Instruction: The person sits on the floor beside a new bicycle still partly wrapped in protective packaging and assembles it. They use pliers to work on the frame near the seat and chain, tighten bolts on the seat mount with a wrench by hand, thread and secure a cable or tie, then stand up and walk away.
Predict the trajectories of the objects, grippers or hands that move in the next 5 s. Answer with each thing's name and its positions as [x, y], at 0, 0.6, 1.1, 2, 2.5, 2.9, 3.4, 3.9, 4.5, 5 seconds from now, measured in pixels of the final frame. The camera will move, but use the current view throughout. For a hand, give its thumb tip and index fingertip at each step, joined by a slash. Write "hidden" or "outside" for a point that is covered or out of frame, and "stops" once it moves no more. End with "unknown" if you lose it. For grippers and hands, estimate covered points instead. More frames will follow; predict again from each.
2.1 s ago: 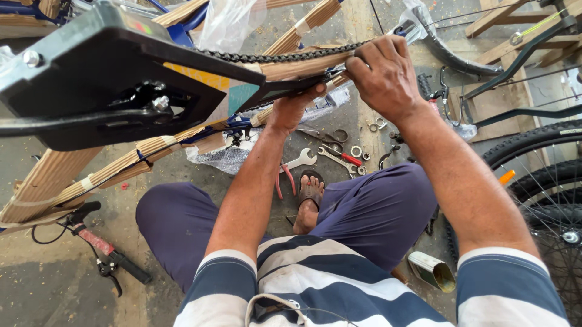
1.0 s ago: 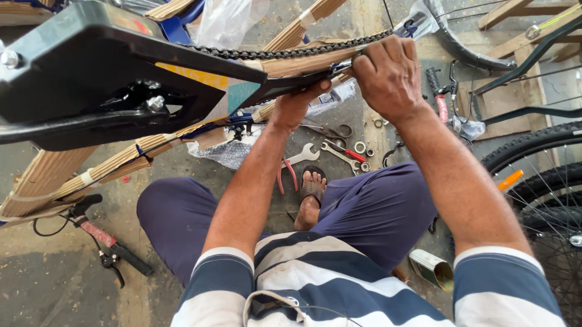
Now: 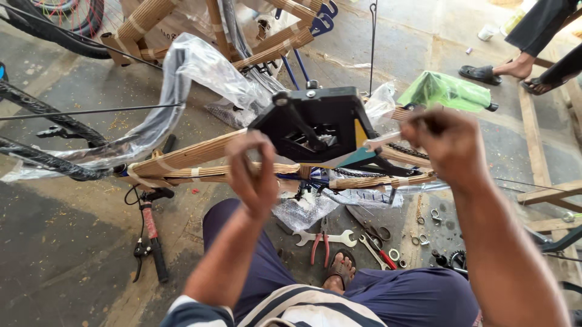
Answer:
small silver open-ended wrench: [389, 138] [329, 77] [358, 100] [351, 69] [327, 72] [328, 115] [368, 97] [355, 57] [321, 71] [300, 73]
left hand: [269, 143]/[264, 139] [313, 115]/[314, 88] [316, 101]/[307, 93] [315, 95]/[312, 91] [296, 94]/[310, 93] [297, 95]/[312, 94] [314, 96]/[310, 93] [316, 93]/[313, 90] [298, 93]/[312, 88] [295, 100]/[307, 90]
right hand: [409, 128]/[406, 125] [328, 62]/[337, 58] [365, 107]/[364, 100] [368, 49]/[372, 45] [329, 57]/[329, 46] [324, 127]/[337, 120] [382, 89]/[399, 76] [372, 40]/[373, 28] [320, 56]/[311, 40] [292, 61]/[277, 37]

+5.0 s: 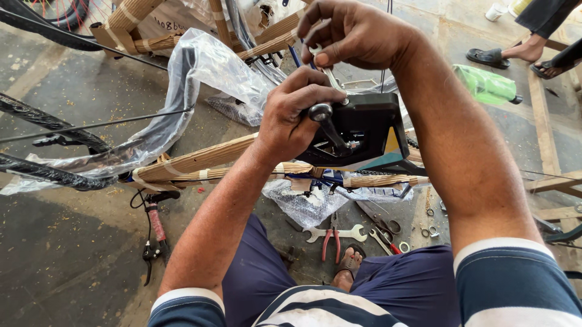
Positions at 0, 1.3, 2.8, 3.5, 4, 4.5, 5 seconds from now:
small silver open-ended wrench: [327, 73] [341, 71] [354, 70] [372, 111] [360, 117] [373, 68] [355, 70]
left hand: [327, 107]/[340, 95] [326, 106]/[342, 100] [338, 107]/[342, 97] [339, 106]/[343, 99] [332, 98]/[341, 77] [333, 104]/[344, 86] [336, 111]/[342, 98]
right hand: [319, 60]/[301, 32] [341, 57]/[336, 37] [373, 47]/[360, 22] [388, 120]/[402, 119] [361, 141]/[369, 137] [416, 46]/[412, 27] [371, 47]/[360, 29]

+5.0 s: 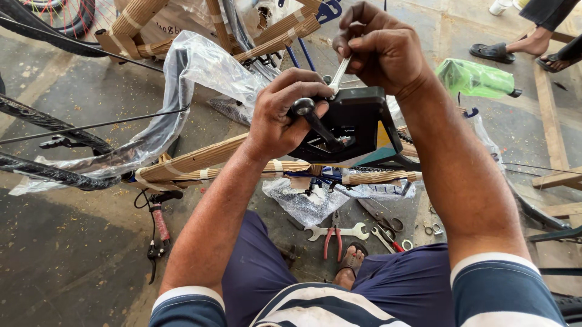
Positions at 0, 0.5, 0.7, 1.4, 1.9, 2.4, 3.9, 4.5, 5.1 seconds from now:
small silver open-ended wrench: [344, 66] [359, 86] [359, 102] [329, 129] [357, 62] [353, 70] [336, 74] [338, 73] [342, 73]
left hand: [325, 106]/[329, 93] [327, 103]/[333, 94] [329, 103]/[334, 93] [334, 113]/[334, 91] [342, 111]/[330, 98] stops
right hand: [358, 43]/[347, 26] [382, 78]/[393, 64] [373, 111]/[386, 106] [329, 151]/[324, 143] [381, 41]/[381, 34] [359, 52]/[357, 50] [334, 63]/[336, 54] [339, 59]/[341, 53] [339, 63]/[341, 55]

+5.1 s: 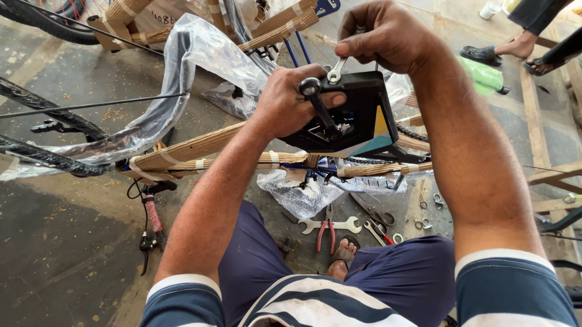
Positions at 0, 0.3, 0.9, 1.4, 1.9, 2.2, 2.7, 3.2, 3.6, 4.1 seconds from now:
small silver open-ended wrench: [343, 61] [352, 68] [379, 123] [400, 167] [303, 208] [303, 168] [294, 162] [277, 141] [308, 162] [311, 161]
left hand: [343, 99]/[327, 85] [344, 99]/[330, 87] outside [278, 275]/[289, 259] [293, 147]/[294, 141] [295, 144]/[302, 135] [284, 142]/[298, 148] [276, 131]/[273, 145] [279, 140]/[298, 145] [295, 159]/[305, 148]
right hand: [341, 50]/[342, 44] [358, 56]/[366, 59] [419, 54]/[413, 60] [397, 169]/[389, 168] [304, 223]/[301, 219] [305, 174]/[301, 172] [298, 162]/[294, 158] [285, 140]/[280, 140] [314, 168]/[307, 168] [314, 167]/[309, 162]

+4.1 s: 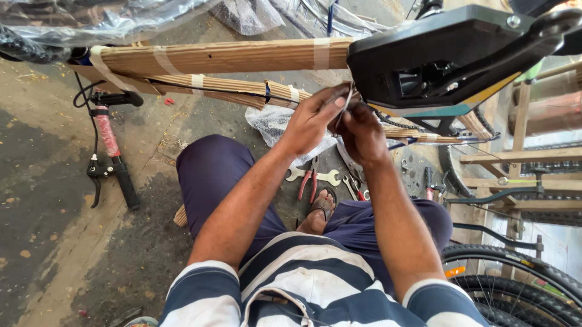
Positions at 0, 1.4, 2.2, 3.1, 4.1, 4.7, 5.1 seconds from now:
small silver open-ended wrench: [346, 106] [346, 113] [345, 106] [337, 103] [339, 81] [340, 81] [353, 104]
left hand: [339, 101]/[346, 90] [347, 102]/[351, 86] [336, 104]/[344, 85] [324, 64]/[346, 83] [317, 62]/[340, 65] [316, 59]/[350, 73] [321, 67]/[352, 89]
right hand: [347, 114]/[342, 108] [351, 114]/[344, 109] [349, 106]/[343, 105] [350, 91]/[342, 90] [354, 79]/[344, 72] [355, 80]/[348, 69] [360, 107]/[350, 98]

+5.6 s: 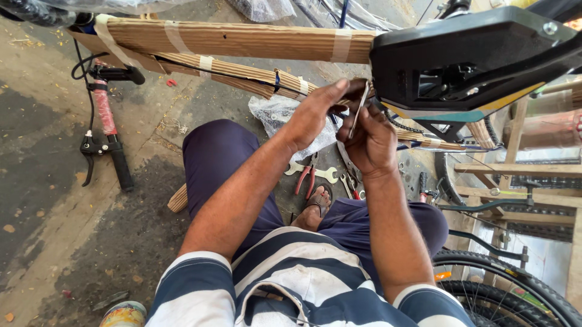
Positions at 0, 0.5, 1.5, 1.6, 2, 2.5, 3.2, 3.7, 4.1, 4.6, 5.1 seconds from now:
small silver open-ended wrench: [359, 109] [369, 97] [350, 93] [343, 87] [353, 103] [356, 98] [349, 85] [366, 100] [371, 96] [357, 101] [356, 109]
left hand: [339, 83]/[361, 86] [346, 81]/[364, 84] [332, 67]/[348, 80] [318, 72]/[337, 70] [328, 61]/[357, 85] [329, 70]/[354, 78] [330, 59]/[353, 75] [348, 59]/[368, 83] [351, 72]/[371, 89] [337, 66]/[356, 81] [333, 73]/[355, 84]
right hand: [366, 109]/[358, 104] [370, 98]/[361, 101] [363, 89]/[354, 84] [362, 82]/[352, 75] [362, 92]/[350, 88] [365, 95]/[354, 94] [367, 85]/[356, 74] [380, 89]/[366, 85] [375, 104]/[367, 108] [366, 102]/[357, 100] [362, 106]/[352, 101]

